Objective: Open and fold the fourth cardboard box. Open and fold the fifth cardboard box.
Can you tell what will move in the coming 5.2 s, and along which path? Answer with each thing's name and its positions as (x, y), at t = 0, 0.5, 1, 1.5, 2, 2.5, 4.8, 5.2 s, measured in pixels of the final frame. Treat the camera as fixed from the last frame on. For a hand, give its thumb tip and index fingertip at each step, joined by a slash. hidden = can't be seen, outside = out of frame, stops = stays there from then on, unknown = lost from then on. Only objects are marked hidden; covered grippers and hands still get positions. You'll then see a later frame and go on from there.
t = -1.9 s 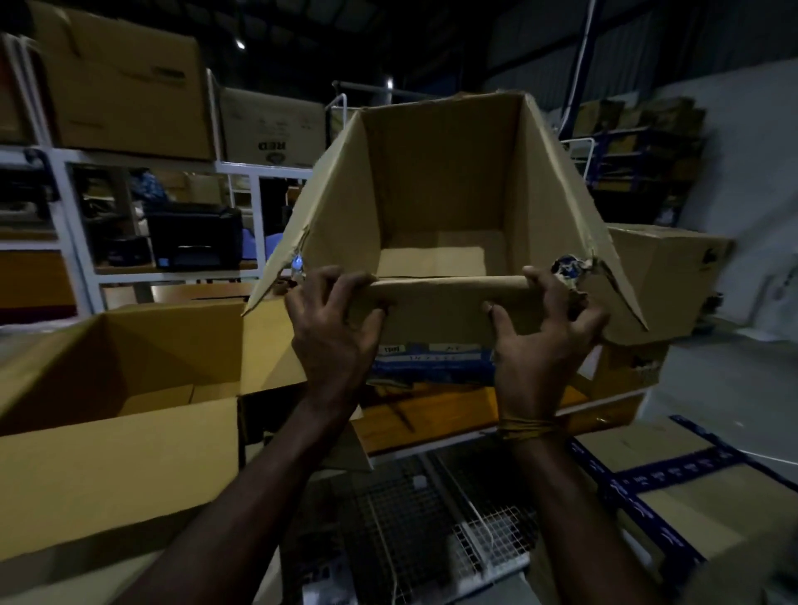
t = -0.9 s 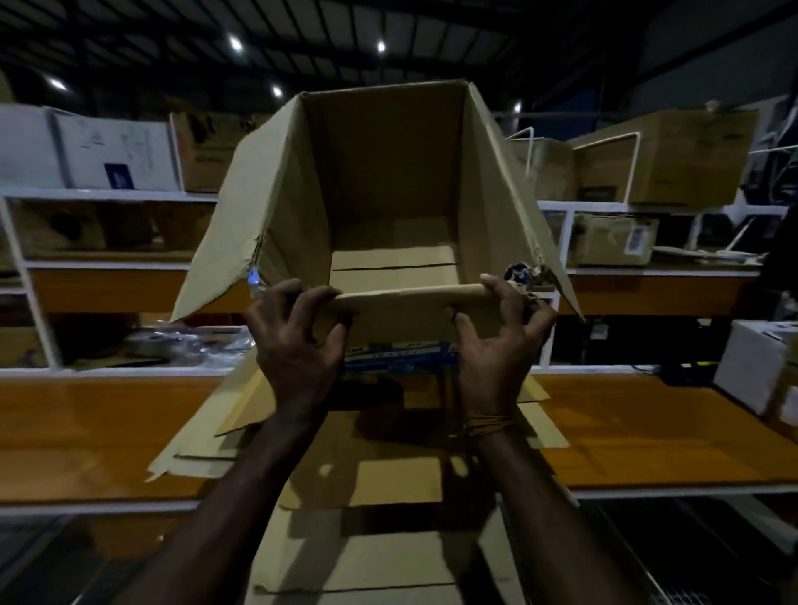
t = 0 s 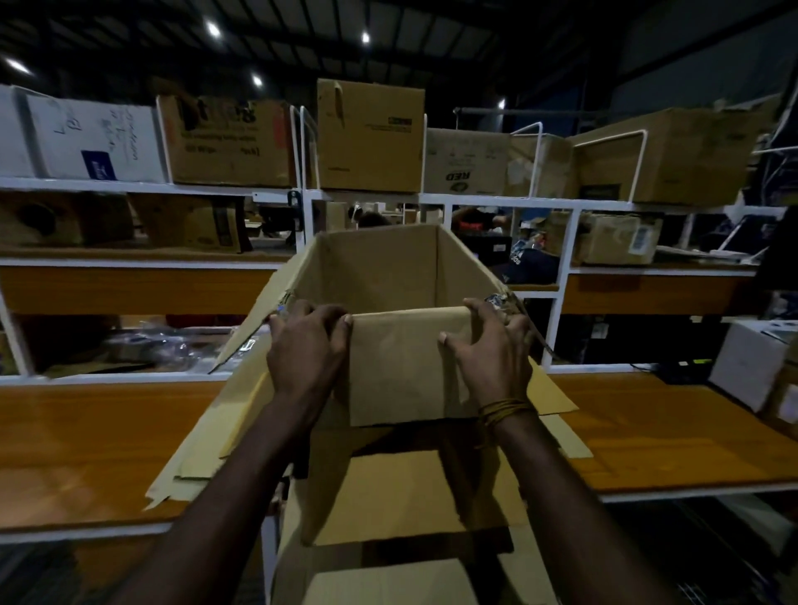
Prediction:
open cardboard box with torn blue tape: (387, 318) (394, 363) (392, 387) (385, 392) (421, 347) stops
left hand: (345, 316)/(341, 310) (360, 360)/(360, 355) (360, 383)/(359, 376) (456, 442)/(433, 391) (654, 501)/(629, 438) outside/(781, 471) outside unknown
right hand: (444, 332)/(470, 301) (444, 382)/(468, 351) (443, 404)/(467, 372) (480, 447)/(498, 402) (691, 514)/(708, 460) outside outside unknown

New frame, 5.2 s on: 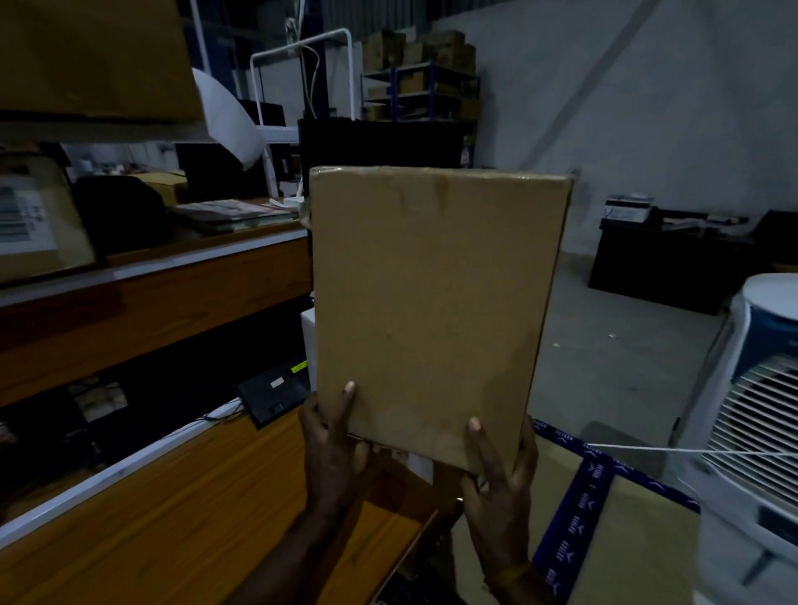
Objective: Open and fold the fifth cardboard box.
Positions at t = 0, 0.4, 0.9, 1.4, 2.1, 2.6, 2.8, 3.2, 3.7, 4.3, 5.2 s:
plain tall cardboard box with barcode label: (400, 343) (324, 406) (119, 573) outside (125, 603) outside outside outside outside outside outside

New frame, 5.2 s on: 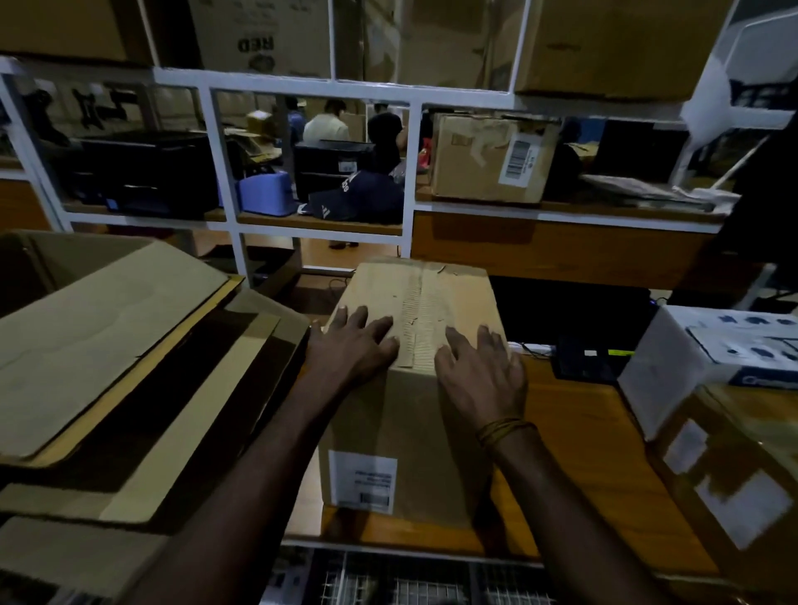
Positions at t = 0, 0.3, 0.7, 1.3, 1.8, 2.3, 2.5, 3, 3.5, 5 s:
plain tall cardboard box with barcode label: (411, 387) (412, 379) (403, 374) (401, 374) (398, 365) (426, 378) (425, 382) (416, 381) (416, 385) (398, 377)
left hand: (394, 338)/(387, 310) (398, 341)/(396, 310) (403, 316)/(424, 297) (438, 278)/(440, 250) (487, 292)/(496, 227) (497, 340)/(534, 318) (489, 342)/(524, 340) (461, 315)/(470, 295) (392, 326)/(390, 284) (361, 340)/(367, 302)
right hand: (446, 343)/(456, 319) (432, 340)/(453, 315) (406, 332)/(449, 297) (415, 331)/(452, 300) (471, 283)/(478, 262) (506, 349)/(566, 315) (507, 358)/(515, 371) (500, 354)/(501, 345) (394, 343)/(402, 280) (373, 335)/(391, 340)

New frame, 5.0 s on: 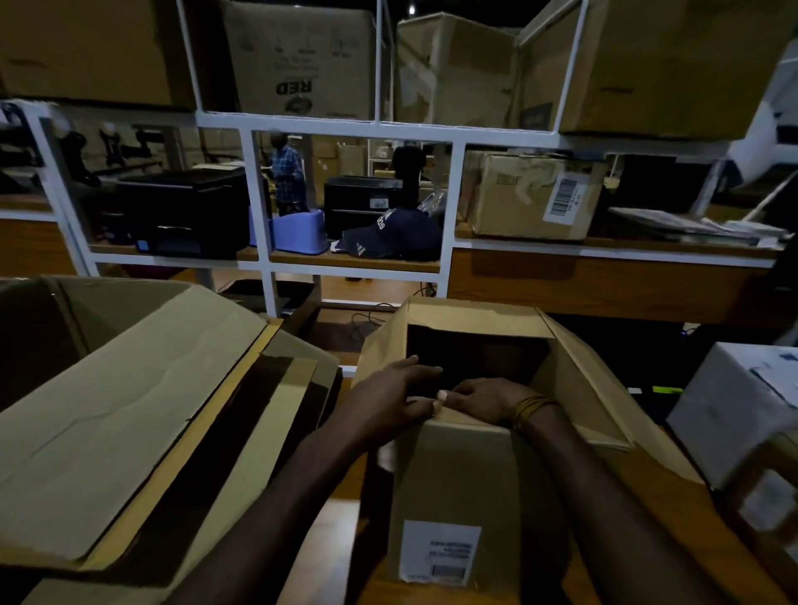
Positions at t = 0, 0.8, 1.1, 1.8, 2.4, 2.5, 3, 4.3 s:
plain tall cardboard box with barcode label: (474, 437) (466, 451) (496, 484) (518, 501) (511, 486) (504, 476) (491, 451) (483, 448)
left hand: (439, 399)/(440, 354) (405, 328)/(437, 341) (469, 401)/(466, 416) (445, 480)/(455, 461) (453, 430)/(452, 399) (442, 424)/(442, 384) (431, 371)/(438, 320) (436, 342)/(426, 309)
right hand: (439, 387)/(452, 389) (518, 342)/(517, 327) (569, 400)/(557, 409) (563, 468)/(551, 453) (526, 437)/(518, 400) (527, 428)/(518, 381) (508, 369)/(506, 320) (517, 370)/(525, 321)

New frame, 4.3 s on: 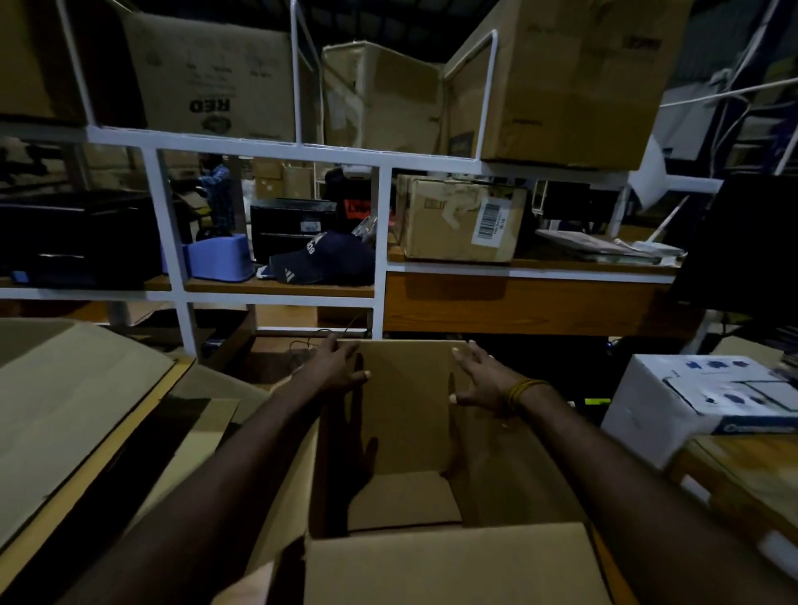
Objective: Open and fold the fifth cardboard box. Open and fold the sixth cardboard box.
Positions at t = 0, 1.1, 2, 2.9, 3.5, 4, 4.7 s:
plain tall cardboard box with barcode label: (418, 486) (440, 600) hidden hidden hidden outside outside
left hand: (365, 374)/(355, 339) outside/(365, 544) unknown
right hand: (450, 399)/(456, 347) outside/(534, 541) unknown

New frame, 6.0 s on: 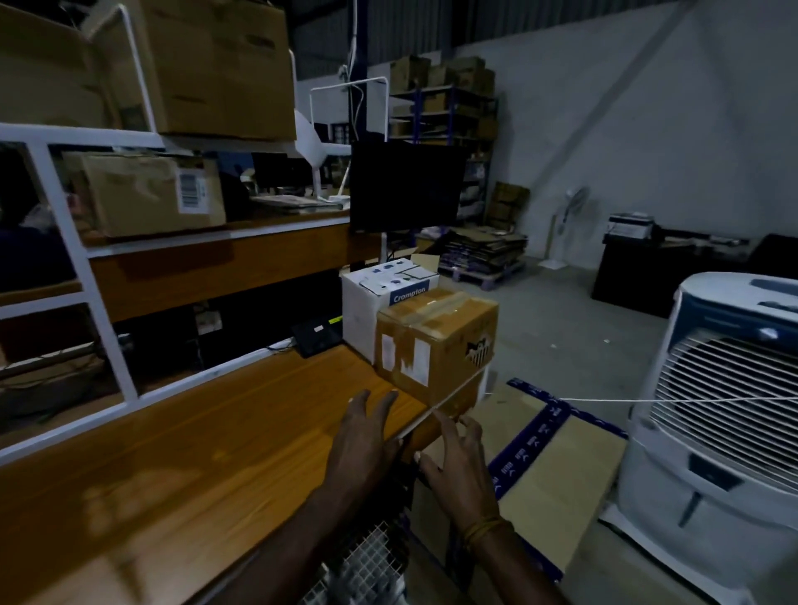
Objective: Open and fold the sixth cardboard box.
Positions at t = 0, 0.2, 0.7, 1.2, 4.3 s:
brown taped box with white labels: (436, 346) (436, 346) (436, 346) (438, 342) (263, 439)
left hand: (399, 435)/(390, 384) (391, 393)/(385, 349) (389, 358)/(389, 322) (404, 337)/(397, 305) (257, 510)/(239, 485)
right hand: (418, 450)/(436, 407) (409, 406)/(423, 369) (401, 359)/(416, 331) (417, 344)/(429, 320) (328, 469)/(335, 431)

